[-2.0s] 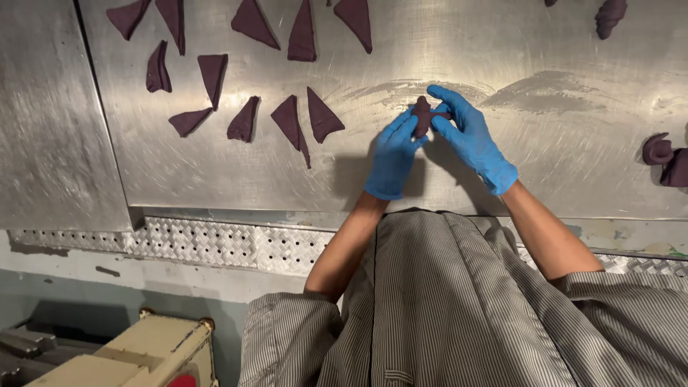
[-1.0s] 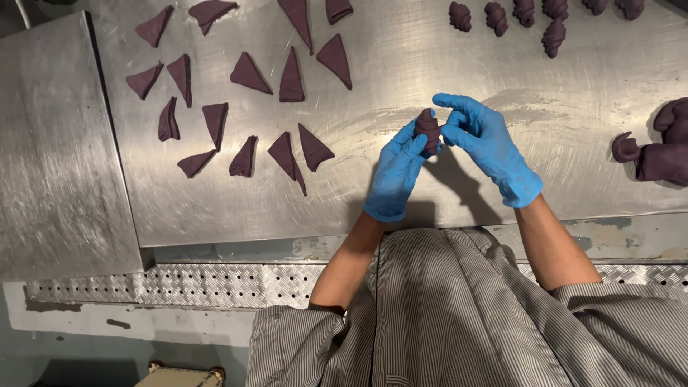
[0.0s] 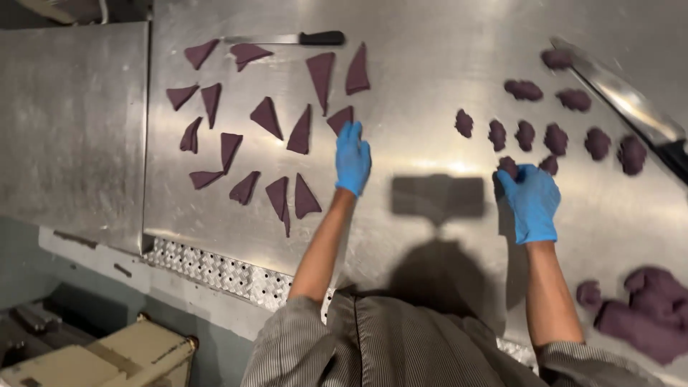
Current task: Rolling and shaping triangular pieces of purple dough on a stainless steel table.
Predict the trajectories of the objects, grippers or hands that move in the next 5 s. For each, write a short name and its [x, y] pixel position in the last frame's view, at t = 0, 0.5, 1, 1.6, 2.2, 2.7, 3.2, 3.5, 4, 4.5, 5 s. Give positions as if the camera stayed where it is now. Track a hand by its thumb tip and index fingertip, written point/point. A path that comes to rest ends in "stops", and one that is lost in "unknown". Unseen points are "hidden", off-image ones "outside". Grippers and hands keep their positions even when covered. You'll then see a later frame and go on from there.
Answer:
rolled purple dough croissant: [507, 168] [550, 207] stops
purple dough piece: [341, 119] [348, 112] [339, 121] [368, 270] [376, 275] [384, 274] [373, 271] [373, 265] [375, 256] [374, 246] [369, 268]
left hand: [363, 142]/[356, 123] [344, 113]/[346, 106] [342, 136]/[345, 121] [368, 299]/[373, 287] [372, 278]/[379, 265] [373, 282]/[381, 282] [366, 294]/[363, 287] [389, 320]/[385, 282] [392, 319]/[390, 282] [394, 320]/[391, 282] [362, 296]/[359, 278]
right hand: [497, 174]/[509, 177] [501, 184]/[525, 176] [483, 224]/[494, 212] [376, 266]/[367, 264] [365, 282]/[361, 268] [380, 265]/[378, 261] [373, 260]/[372, 254] [373, 259]/[370, 255] [374, 222]/[372, 224] [373, 182]/[370, 184] [375, 305]/[378, 281]

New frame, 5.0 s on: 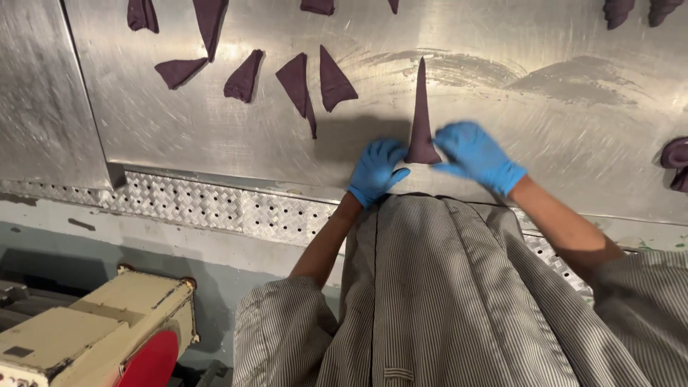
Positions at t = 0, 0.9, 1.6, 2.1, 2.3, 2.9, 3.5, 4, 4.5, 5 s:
purple dough piece: [421, 129] [420, 137] [419, 136] [418, 132] [417, 129] [413, 126] [416, 124] [416, 125] [418, 103] [459, 105]
left hand: [408, 171]/[403, 151] [406, 161]/[407, 153] [404, 170]/[404, 156] [415, 165]/[407, 155] [413, 156]/[404, 149] [412, 161]/[412, 149] [413, 151]/[414, 129] [414, 142]/[415, 122] [418, 109]/[414, 91] [452, 117]/[463, 94]
right hand: [434, 168]/[434, 141] [433, 164]/[433, 158] [434, 174]/[434, 160] [423, 166]/[432, 155] [421, 161]/[431, 152] [418, 159]/[420, 149] [419, 152]/[423, 137] [419, 146]/[422, 124] [434, 114]/[447, 82] [461, 120]/[470, 69]

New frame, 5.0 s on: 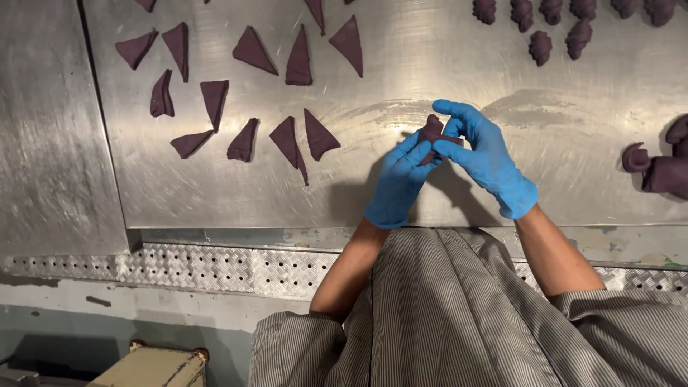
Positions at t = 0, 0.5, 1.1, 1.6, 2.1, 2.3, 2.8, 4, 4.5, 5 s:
purple dough piece: [432, 138] [459, 139] [478, 141] [484, 136] [520, 92] [556, 52] [565, 10] [637, 36] stops
purple dough piece: [348, 43] [348, 43] [348, 43] [348, 43] [348, 43] [348, 43] [348, 43] [357, 49] [434, 151] [417, 169]
left hand: [430, 148]/[437, 130] [438, 149]/[452, 131] [448, 157]/[458, 128] [454, 153]/[465, 131] [470, 140]/[478, 125] [473, 123]/[483, 105] [508, 67]/[514, 59] [342, 68]/[339, 47] [417, 164]/[415, 147] [428, 177]/[427, 175]
right hand: [436, 149]/[436, 109] [456, 150]/[452, 112] [473, 147]/[469, 110] [479, 143]/[473, 112] [487, 133]/[484, 111] [498, 115]/[490, 99] [523, 77]/[511, 72] [529, 90]/[526, 81] [449, 147]/[432, 145] [427, 165]/[444, 147]

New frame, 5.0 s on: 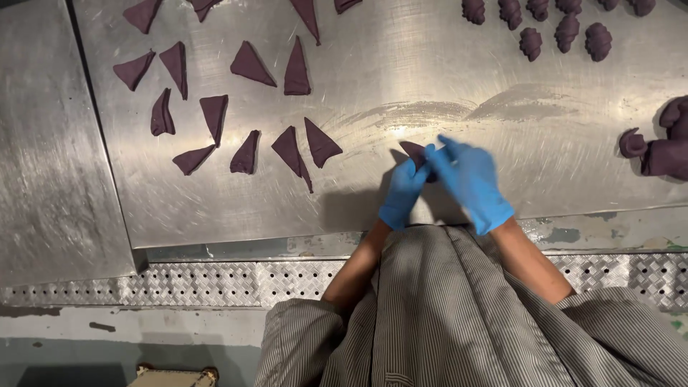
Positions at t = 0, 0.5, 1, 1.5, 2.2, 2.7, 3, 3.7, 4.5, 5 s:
purple dough piece: [417, 157] [435, 195] [425, 176] [418, 168] [411, 144] [408, 133] [405, 133] [405, 140] [418, 155] [410, 142]
left hand: [427, 166]/[425, 165] [432, 193]/[444, 187] [419, 191]/[416, 204] [414, 193]/[401, 199] [441, 201]/[428, 163] [440, 195]/[430, 159] [438, 198]/[428, 162] [435, 204]/[435, 170] [411, 184]/[406, 179] [393, 174]/[403, 165]
right hand: [426, 152]/[441, 135] [436, 169]/[424, 177] [423, 157]/[417, 156] [414, 149]/[410, 151] [409, 132]/[402, 132] [401, 105]/[394, 107] [393, 86]/[387, 91] [386, 77]/[382, 83] [441, 180]/[442, 168] [438, 168]/[434, 160]

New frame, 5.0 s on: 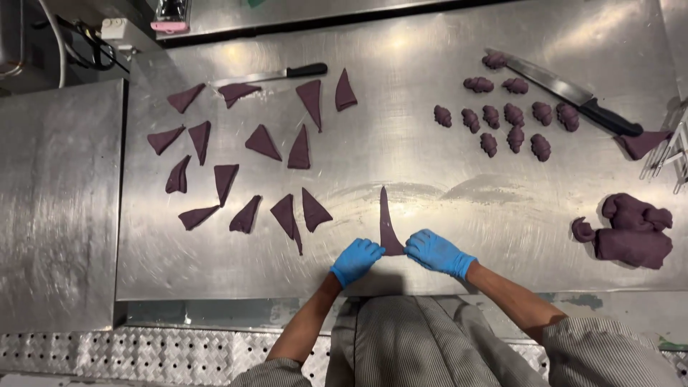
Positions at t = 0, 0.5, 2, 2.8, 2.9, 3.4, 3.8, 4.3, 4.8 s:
left hand: [373, 258]/[382, 251] [375, 256]/[378, 254] [391, 261]/[387, 259] [387, 276]/[384, 266] [389, 277]/[385, 267] [390, 268]/[384, 260] [389, 259]/[384, 254] [385, 262]/[388, 253] [384, 256]/[383, 246]
right hand: [412, 256]/[409, 248] [409, 259]/[404, 254] [399, 264]/[402, 258] [403, 272]/[399, 257] [401, 274]/[400, 259] [396, 264]/[400, 252] [397, 262]/[399, 255] [394, 266]/[393, 252] [388, 253]/[386, 243]

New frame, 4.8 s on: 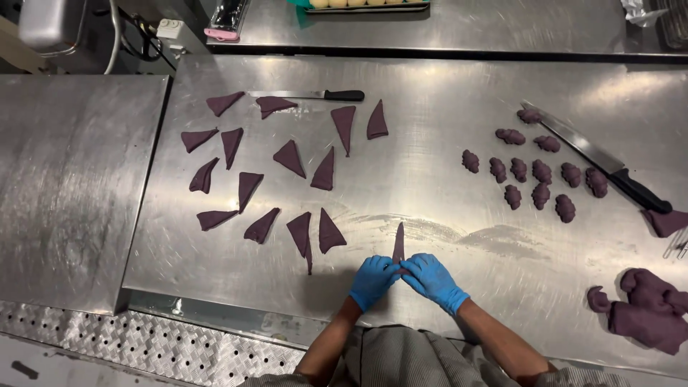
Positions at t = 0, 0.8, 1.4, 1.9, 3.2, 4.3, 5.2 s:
purple dough piece: [399, 252] [395, 251] [401, 247] [407, 246] [428, 248] [449, 253] [450, 206]
left hand: [398, 278]/[398, 268] [396, 270]/[395, 260] [404, 261]/[408, 243] [410, 261]/[409, 246] [424, 256]/[426, 239] [447, 256]/[456, 250] [423, 211]/[424, 206]
right hand: [403, 275]/[402, 265] [400, 274]/[402, 259] [400, 263]/[404, 251] [415, 251]/[412, 224] [437, 260]/[433, 227] [467, 254]/[462, 227] [456, 207]/[449, 205]

